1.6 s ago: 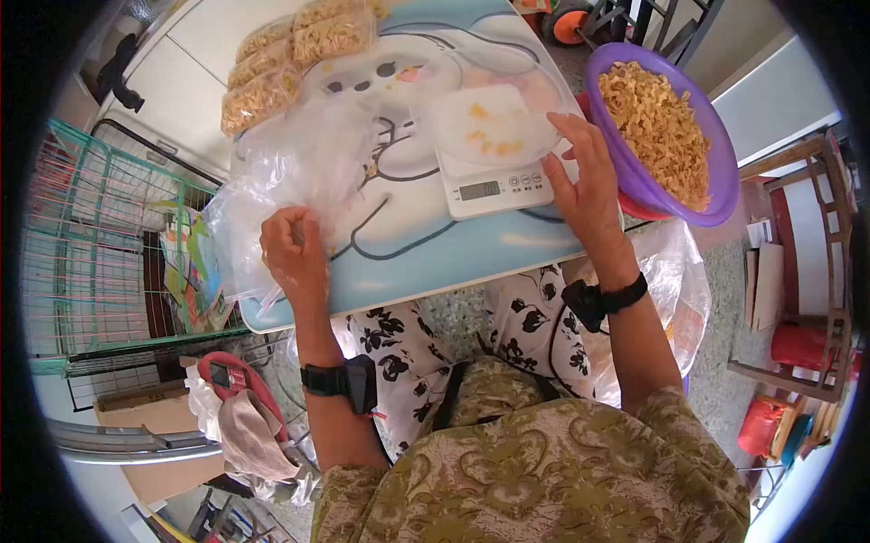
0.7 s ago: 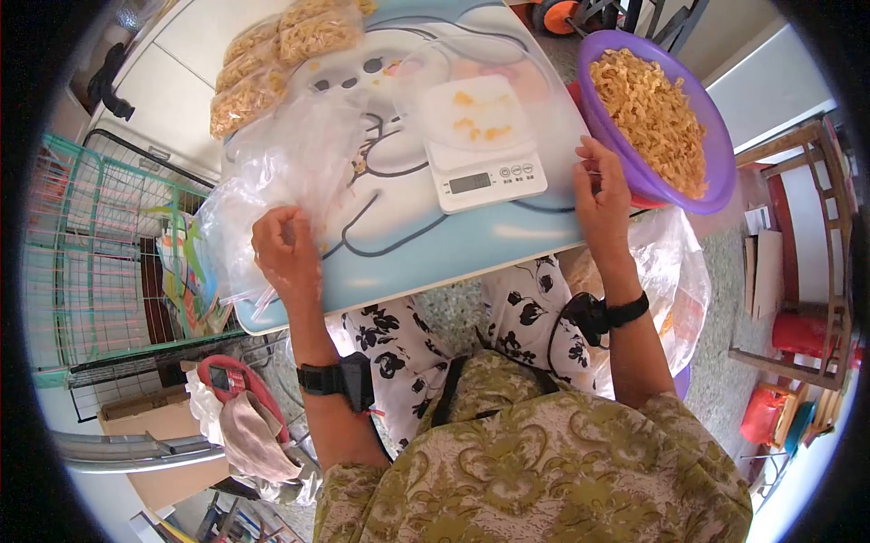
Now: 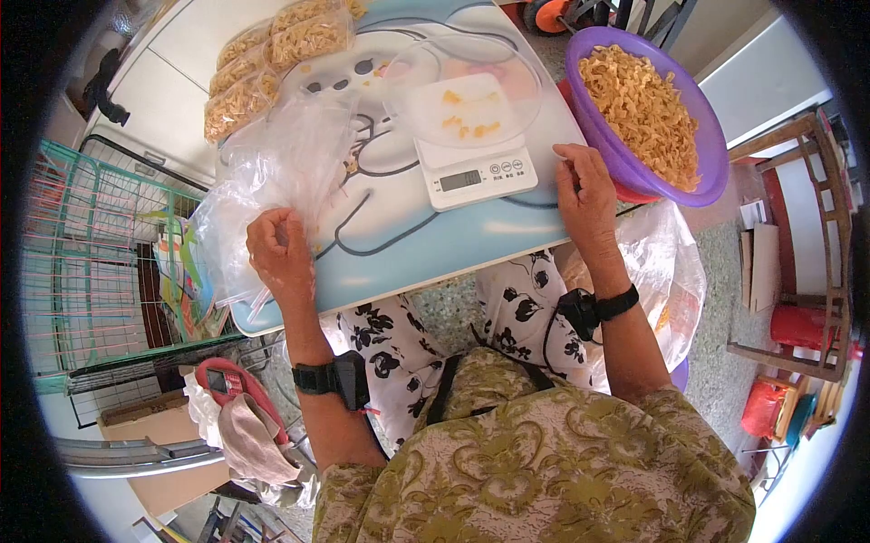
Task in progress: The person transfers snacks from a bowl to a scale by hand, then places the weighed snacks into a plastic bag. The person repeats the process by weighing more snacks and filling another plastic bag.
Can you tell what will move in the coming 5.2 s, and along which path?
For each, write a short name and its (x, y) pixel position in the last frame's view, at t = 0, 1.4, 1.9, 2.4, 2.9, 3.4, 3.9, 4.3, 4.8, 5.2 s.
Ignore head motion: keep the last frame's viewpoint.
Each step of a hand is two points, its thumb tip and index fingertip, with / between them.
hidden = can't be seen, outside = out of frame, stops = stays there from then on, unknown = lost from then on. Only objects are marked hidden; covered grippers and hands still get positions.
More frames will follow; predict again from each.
large handful of yellow snack strips: hidden hidden hidden hidden (619, 83) (664, 70) (681, 68) (688, 64) (689, 56) (631, 14)
right hand: (566, 165)/(563, 149) (654, 99)/(647, 87) (610, 89)/(630, 54) (598, 96)/(616, 56) (616, 93)/(620, 69) (659, 73)/(655, 59) (678, 68)/(668, 64) (690, 57)/(676, 54) (689, 43)/(672, 38) outside

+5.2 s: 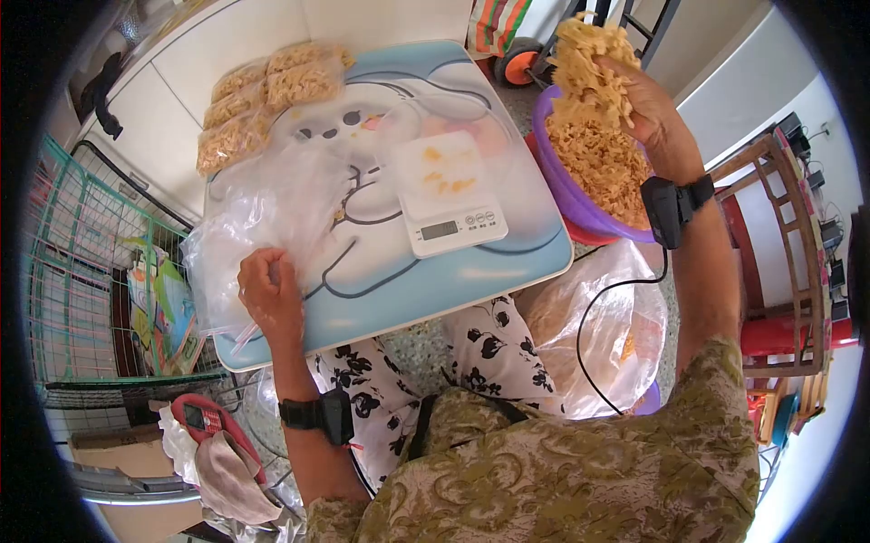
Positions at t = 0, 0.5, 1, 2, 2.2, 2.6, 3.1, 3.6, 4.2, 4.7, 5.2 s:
large handful of yellow snack strips: (593, 75) (456, 110) (432, 143) (445, 147) stops
left hand: (286, 257)/(281, 254) (285, 258)/(279, 255) (287, 258)/(282, 255) (287, 256)/(282, 253) (289, 254)/(282, 251) (287, 256)/(281, 252) (288, 253)/(281, 252) (287, 253)/(281, 252) (377, 211)/(371, 202) (391, 214)/(387, 208) (396, 216)/(392, 208)
right hand: (598, 56)/(573, 54) (441, 100)/(435, 90) (423, 161)/(424, 116) (553, 119)/(543, 97) (559, 193)/(551, 179) (539, 216)/(536, 203) (527, 221)/(524, 208) (526, 220)/(523, 208) (608, 178)/(607, 164) (593, 192)/(595, 165) (591, 192)/(590, 182)

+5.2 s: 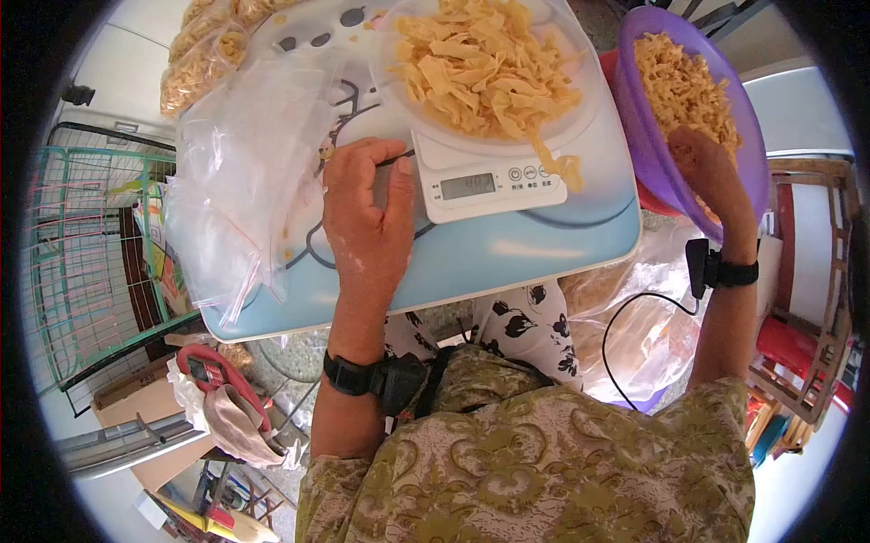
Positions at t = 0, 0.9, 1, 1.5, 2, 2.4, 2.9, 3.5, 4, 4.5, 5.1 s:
small handful of yellow snack strips: (684, 152) (749, 134) (747, 132) (778, 36) outside (511, 16) hidden hidden hidden hidden hidden
small yellow snack piece: hidden hidden hidden (603, 132) (603, 132) (603, 132) (603, 132) (595, 140) (589, 145) (585, 145) (581, 147)
right hand: (674, 156)/(675, 142) (752, 130)/(746, 115) (752, 132)/(747, 116) unknown

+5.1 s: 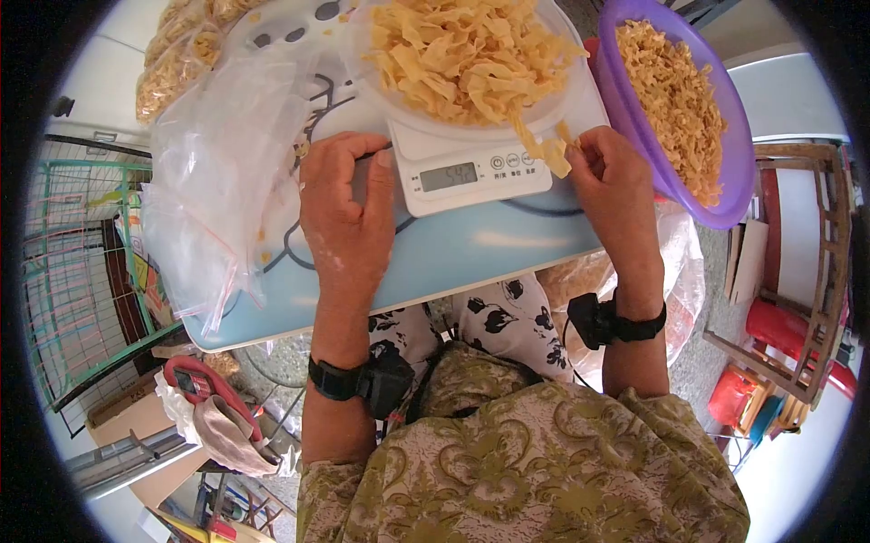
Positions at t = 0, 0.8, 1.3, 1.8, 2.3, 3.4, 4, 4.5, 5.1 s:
flat yellow snack piece: hidden hidden hidden hidden (511, 54) (696, 21) hidden hidden hidden
long yellow snack strip: (546, 152) (546, 152) (546, 152) (546, 152) (546, 152) (546, 152) (546, 152) (546, 152) (538, 123)
right hand: (580, 152)/(586, 151) (711, 131)/(726, 120) (603, 65)/(605, 29) (537, 107)/(523, 51) (541, 62)/(547, 46) (702, 50)/(708, 35) (735, 120)/(745, 114) (633, 147)/(657, 109) (557, 147)/(553, 113)

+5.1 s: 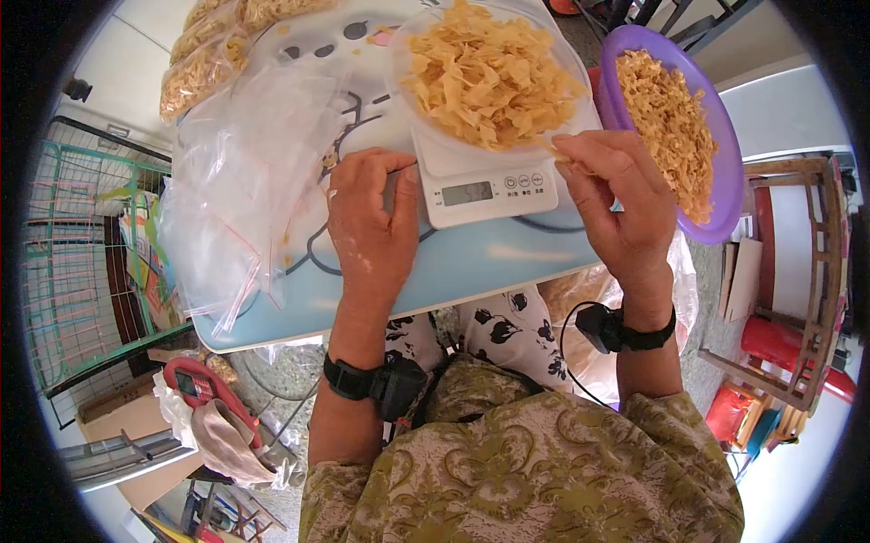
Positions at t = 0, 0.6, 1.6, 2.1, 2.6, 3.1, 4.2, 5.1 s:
long yellow snack strip: (551, 147) (604, 56) (728, 137) hidden hidden hidden hidden hidden
curled yellow snack piece: hidden hidden hidden hidden hidden hidden (568, 6) (582, 33)
right hand: (565, 168)/(564, 139) (634, 70)/(623, 37) (746, 138)/(753, 129) (701, 134)/(713, 123) (648, 104)/(650, 77) (582, 77)/(585, 34) (584, 13)/outside (599, 27)/(592, 18)

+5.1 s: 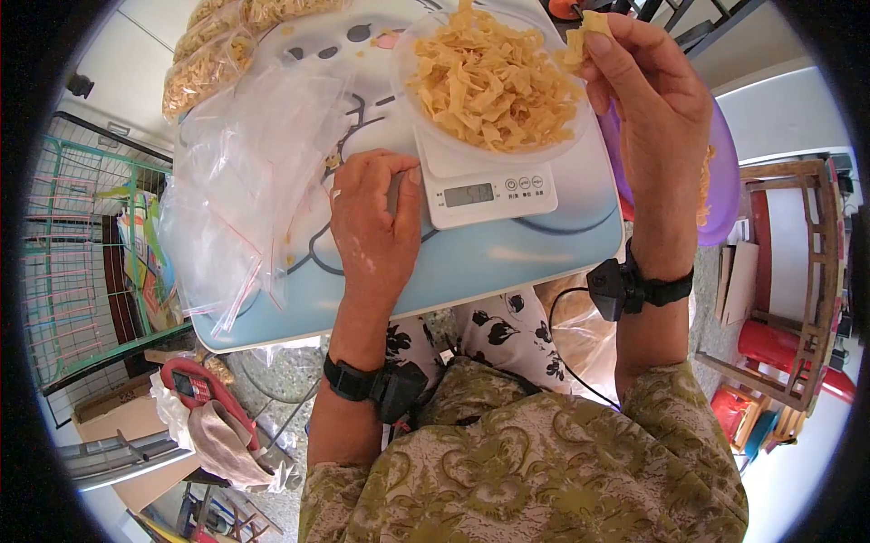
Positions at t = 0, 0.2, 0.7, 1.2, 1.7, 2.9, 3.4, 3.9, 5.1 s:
curled yellow snack piece: (585, 38) (587, 41) (587, 42) (586, 44) (604, 50) hidden hidden hidden hidden
right hand: (601, 32)/(594, 24) (608, 43)/(602, 22) (605, 50)/(598, 29) (604, 52)/(597, 31) (627, 57)/(621, 35) (697, 114)/(705, 103) (650, 97)/(652, 77) (614, 97)/(616, 78) (589, 90)/(590, 61)

